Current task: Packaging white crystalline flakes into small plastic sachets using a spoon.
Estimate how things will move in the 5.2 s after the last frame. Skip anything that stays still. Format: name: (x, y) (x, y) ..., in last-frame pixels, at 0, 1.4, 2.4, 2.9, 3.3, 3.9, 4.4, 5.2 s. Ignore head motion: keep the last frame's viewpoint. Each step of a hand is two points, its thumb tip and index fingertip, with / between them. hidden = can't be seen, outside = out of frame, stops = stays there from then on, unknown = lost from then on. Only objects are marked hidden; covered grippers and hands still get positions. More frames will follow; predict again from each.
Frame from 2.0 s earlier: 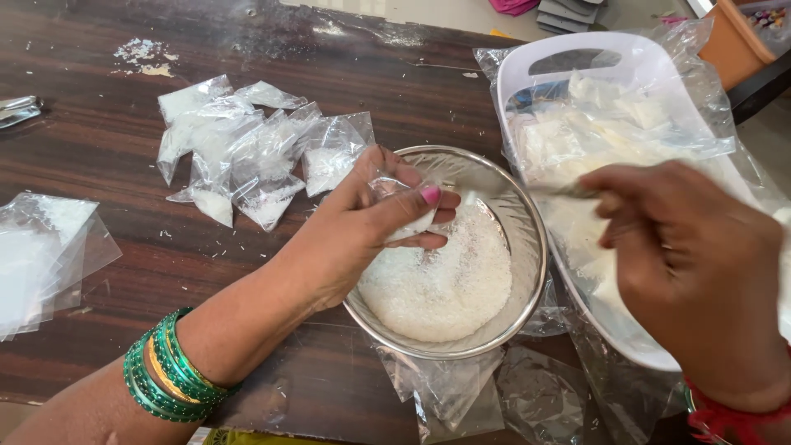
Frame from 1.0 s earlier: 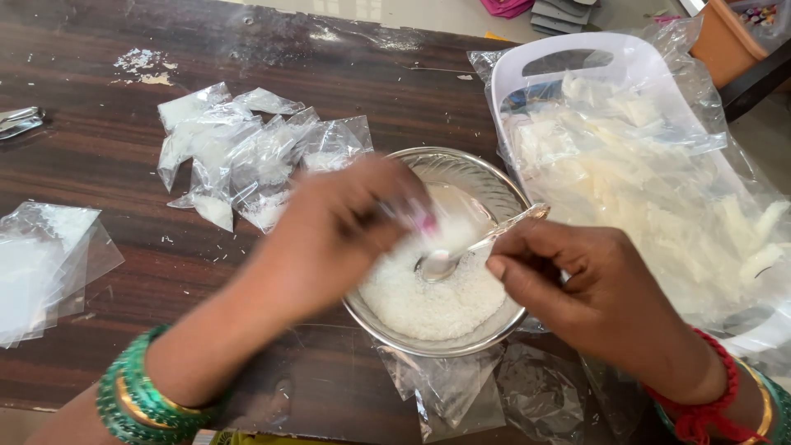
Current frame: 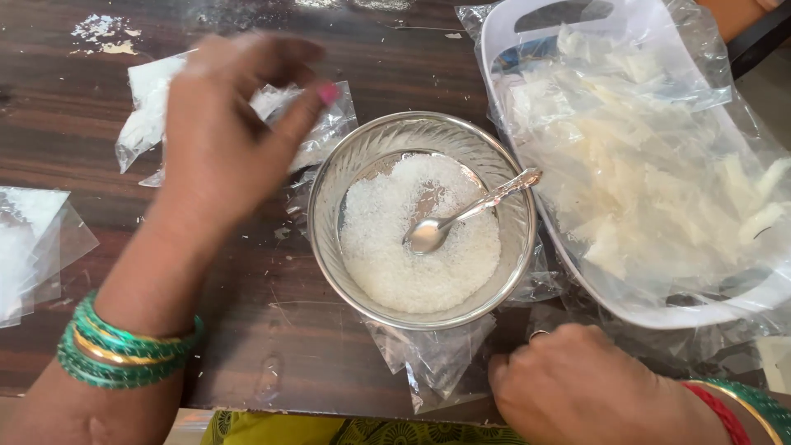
small clear plastic sachet: hidden (485, 300) (481, 301) (477, 305) (469, 301) (483, 297) (481, 284) (460, 294)
left hand: (323, 82)/(311, 54) (452, 293)/(465, 281) (450, 329)/(522, 216) (483, 353)/(528, 228) (479, 358)/(532, 234) (461, 334)/(526, 239) (465, 299)/(519, 207) (450, 332)/(537, 195)
right hand: (517, 393)/(523, 382) (509, 348)/(497, 304) (501, 334)/(470, 283) (507, 333)/(495, 307) (500, 337)/(479, 302) (492, 349)/(461, 298) (523, 331)/(524, 306) (495, 336)/(454, 300)

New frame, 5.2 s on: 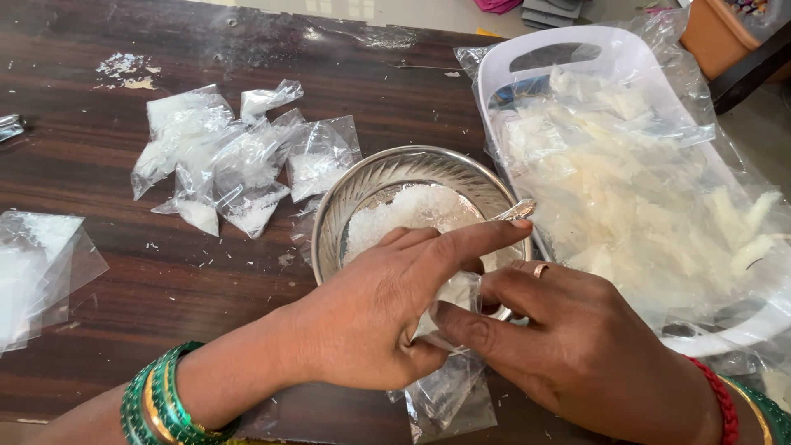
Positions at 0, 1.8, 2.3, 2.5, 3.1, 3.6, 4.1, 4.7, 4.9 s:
metal spoon: (507, 216) (507, 216) (507, 216) (507, 216) (475, 231) (504, 215) (492, 254) (504, 253) (535, 238)
small clear plastic sachet: (450, 309) (425, 284) (432, 283) (431, 253) (428, 245) (422, 227) (434, 236) (433, 245) (440, 249)
left hand: (441, 346)/(517, 217) (424, 319)/(461, 215) (426, 316)/(458, 214) (429, 303)/(451, 198) (424, 294)/(442, 194) (425, 282)/(439, 177) (431, 290)/(440, 181) (421, 296)/(441, 197) (419, 296)/(445, 206)

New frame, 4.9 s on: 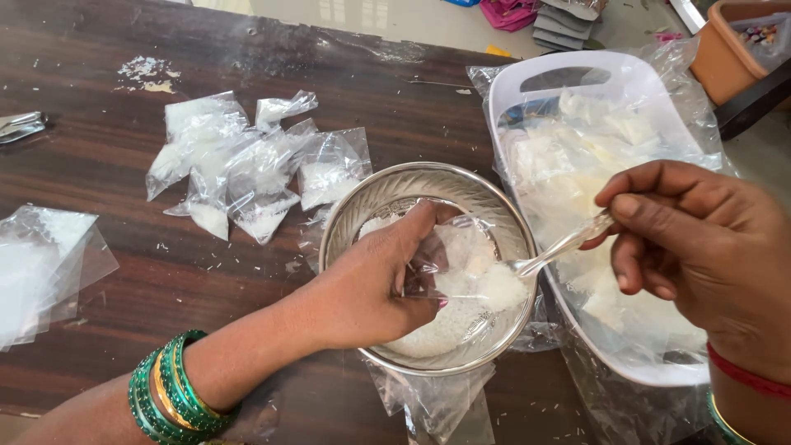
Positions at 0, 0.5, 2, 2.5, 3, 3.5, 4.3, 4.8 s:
metal spoon: (550, 253) (578, 227) (493, 238) (490, 217) stops
small clear plastic sachet: (460, 260) (458, 268) (182, 134) (165, 145) stops
small clear plastic sachet: hidden hidden hidden (522, 310) (529, 298) (515, 265) (491, 275) (488, 302)
left hand: (433, 305)/(463, 218) (434, 310)/(453, 230) (213, 119)/(146, 141) (433, 237)/(438, 208) (482, 329)/(494, 242) (476, 287)/(422, 277) (476, 290)/(479, 284) (473, 305)/(473, 295)
right hand: (629, 199)/(607, 201) (671, 174)/(646, 175) (540, 227)/(551, 206) (551, 324)/(546, 315) (585, 301)/(562, 289) (554, 287)/(555, 287) (508, 324)/(499, 309) (520, 340)/(512, 322)

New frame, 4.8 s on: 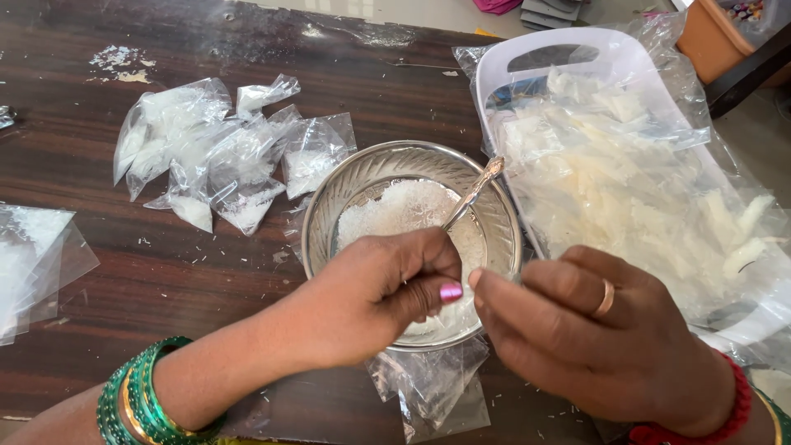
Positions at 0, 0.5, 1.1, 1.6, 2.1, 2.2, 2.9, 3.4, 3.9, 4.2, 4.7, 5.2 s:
metal spoon: (467, 200) (467, 200) (467, 200) (467, 200) (467, 200) (462, 229) (488, 215) (474, 266) (521, 232) (560, 207) (483, 181) (513, 196)
small clear plastic sachet: (470, 292) (459, 269) (444, 302) (395, 214) (390, 205) (390, 203) (374, 177) (375, 180) (390, 202) (407, 227) (410, 229) (382, 174)
left hand: (454, 296)/(454, 285) (442, 313)/(438, 297) (436, 335)/(494, 248) (418, 255)/(435, 163) (427, 245)/(425, 155) (427, 243)/(426, 152) (416, 214)/(404, 126) (416, 218)/(405, 129) (409, 237)/(419, 143) (414, 271)/(436, 178) (427, 277)/(441, 197) (378, 154)/(416, 156)
right hand: (502, 330)/(492, 312) (479, 353)/(475, 321) (485, 350)/(441, 317) (518, 211)/(520, 149) (491, 237)/(484, 176) (492, 241)/(488, 173) (539, 219)/(523, 202) (531, 243)/(501, 247) (602, 202)/(568, 205) (656, 183)/(621, 181) (560, 238)/(530, 215) (583, 194)/(557, 187)

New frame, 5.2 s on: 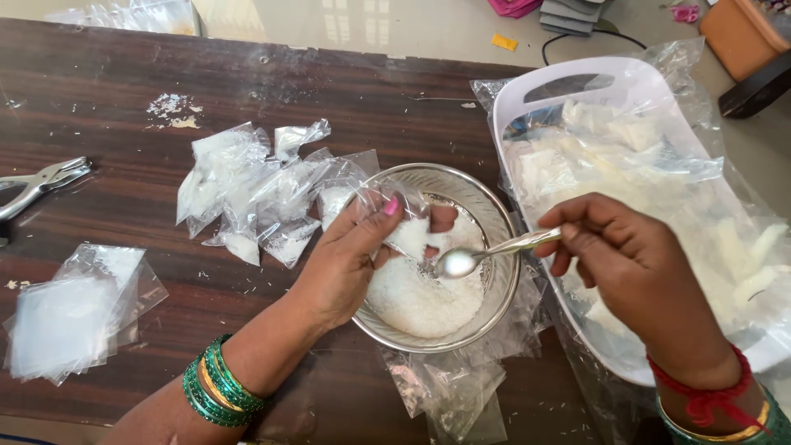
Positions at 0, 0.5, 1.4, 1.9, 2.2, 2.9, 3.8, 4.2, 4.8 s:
metal spoon: (499, 248) (509, 262) (501, 232) stops
small clear plastic sachet: (398, 222) (242, 129) (217, 176) (203, 203) stops
small clear plastic sachet: hidden hidden (439, 369) (439, 366) (463, 278) (481, 260) (467, 315) (471, 316) (450, 304)
left hand: (394, 206)/(426, 202) (249, 131)/(226, 125) (194, 168)/(186, 101) (443, 275)/(449, 243) (448, 321)/(460, 284) (468, 319)/(471, 310) (459, 327)/(462, 279) (459, 319)/(461, 279) (452, 331)/(486, 259)
right hand: (573, 227)/(551, 220) (551, 232)/(543, 205) (492, 414)/(465, 364) (468, 386)/(483, 372) (522, 295)/(507, 305) (497, 301)/(497, 309) (484, 357)/(482, 349) (473, 377)/(474, 340) (487, 354)/(450, 324)

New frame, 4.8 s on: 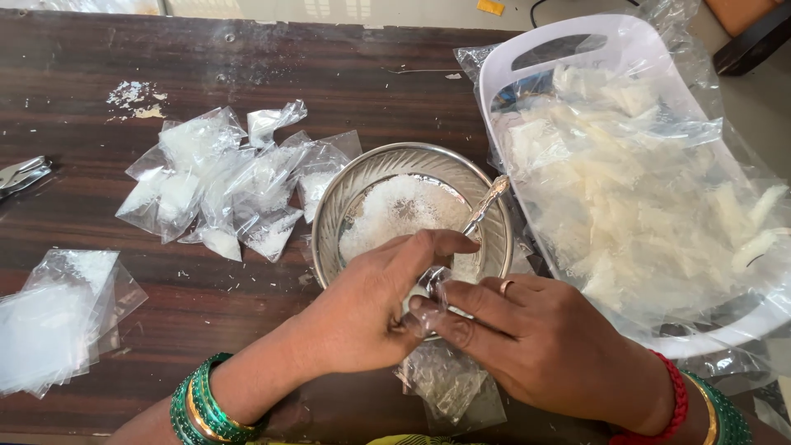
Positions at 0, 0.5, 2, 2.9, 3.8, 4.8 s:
metal spoon: (477, 213) (477, 213) (477, 213) (474, 244) (468, 280) (454, 254)
small clear plastic sachet: (429, 297) (437, 302) (418, 274) (403, 258) (401, 255) (404, 249)
left hand: (432, 324)/(463, 247) (436, 329)/(473, 256) (420, 311)/(453, 232) (424, 286)/(439, 210) (414, 287)/(436, 203) (414, 287)/(420, 208)
right hand: (470, 345)/(430, 317) (474, 340)/(441, 315) (510, 236)/(499, 185) (519, 230)/(514, 221) (512, 251)/(494, 262) (536, 254)/(506, 240)

